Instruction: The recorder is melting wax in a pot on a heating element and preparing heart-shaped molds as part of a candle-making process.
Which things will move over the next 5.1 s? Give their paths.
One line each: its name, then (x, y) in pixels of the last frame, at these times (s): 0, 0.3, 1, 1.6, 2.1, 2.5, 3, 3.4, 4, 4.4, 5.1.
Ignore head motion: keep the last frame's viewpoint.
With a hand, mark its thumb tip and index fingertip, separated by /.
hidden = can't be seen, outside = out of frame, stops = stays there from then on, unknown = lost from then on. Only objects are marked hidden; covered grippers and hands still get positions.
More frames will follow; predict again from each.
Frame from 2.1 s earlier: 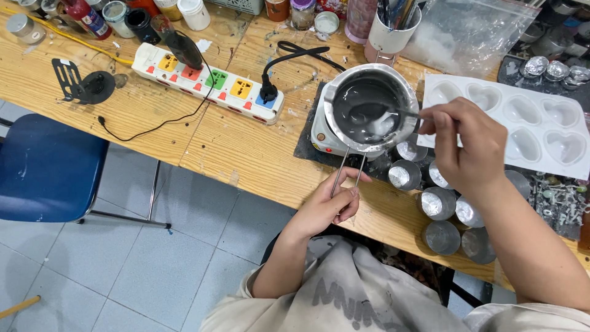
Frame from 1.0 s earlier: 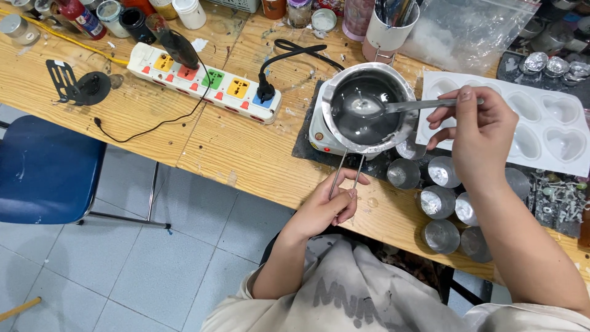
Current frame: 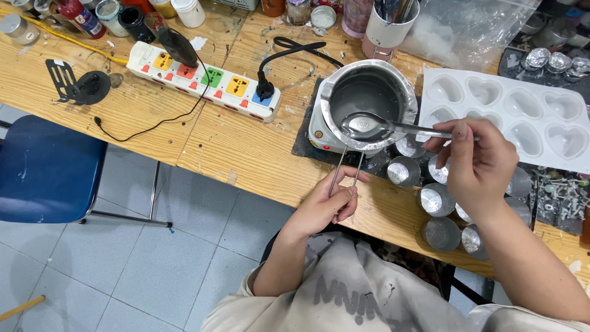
metal spoon: (406, 128) (405, 131) (408, 120) (409, 118) (427, 116) (520, 135) outside outside (561, 166) (416, 96) (423, 94)
left hand: (355, 190)/(365, 180) (354, 189)/(366, 180) (352, 184)/(367, 177) (353, 183)/(370, 177) (356, 184)/(371, 176) (354, 180)/(369, 176) (352, 175)/(366, 169) (350, 175)/(365, 168) (349, 182)/(366, 180) stops
right hand: (460, 127)/(447, 132) (457, 132)/(446, 131) (457, 101)/(440, 112) (464, 97)/(446, 108) (492, 97)/(472, 107) outside/(575, 144) outside outside outside (451, 109)/(444, 107) (475, 87)/(462, 95)

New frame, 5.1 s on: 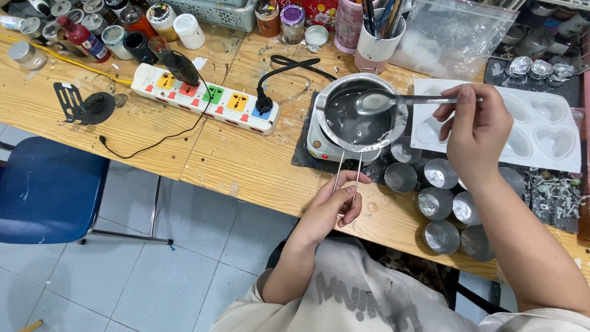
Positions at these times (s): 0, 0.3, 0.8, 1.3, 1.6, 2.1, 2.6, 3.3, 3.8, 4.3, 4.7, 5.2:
metal spoon: (415, 100) (403, 101) (417, 95) (397, 116) (405, 105) (388, 112) (377, 121) (390, 108) (380, 123) (390, 116) (387, 117) (374, 128)
right hand: (462, 91)/(451, 99) (429, 92)/(423, 97) (462, 88)/(451, 97) (415, 102)/(407, 111) (446, 90)/(431, 100) (409, 126)/(407, 123) (387, 141)/(385, 133) (408, 115)/(406, 114) (396, 130)/(395, 127) (410, 128)/(410, 126) (400, 138)/(399, 130) (390, 154)/(388, 143)

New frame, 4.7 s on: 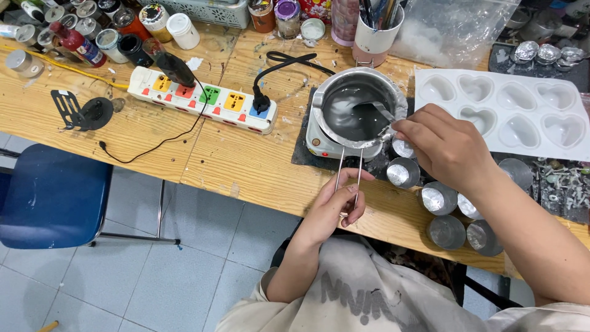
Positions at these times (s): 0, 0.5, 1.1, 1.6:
metal spoon: (384, 113) (372, 124) (368, 130) (404, 100)
right hand: (399, 134)/(398, 125) (389, 151)/(386, 139) (385, 156)/(377, 144) (430, 86)/(422, 94)

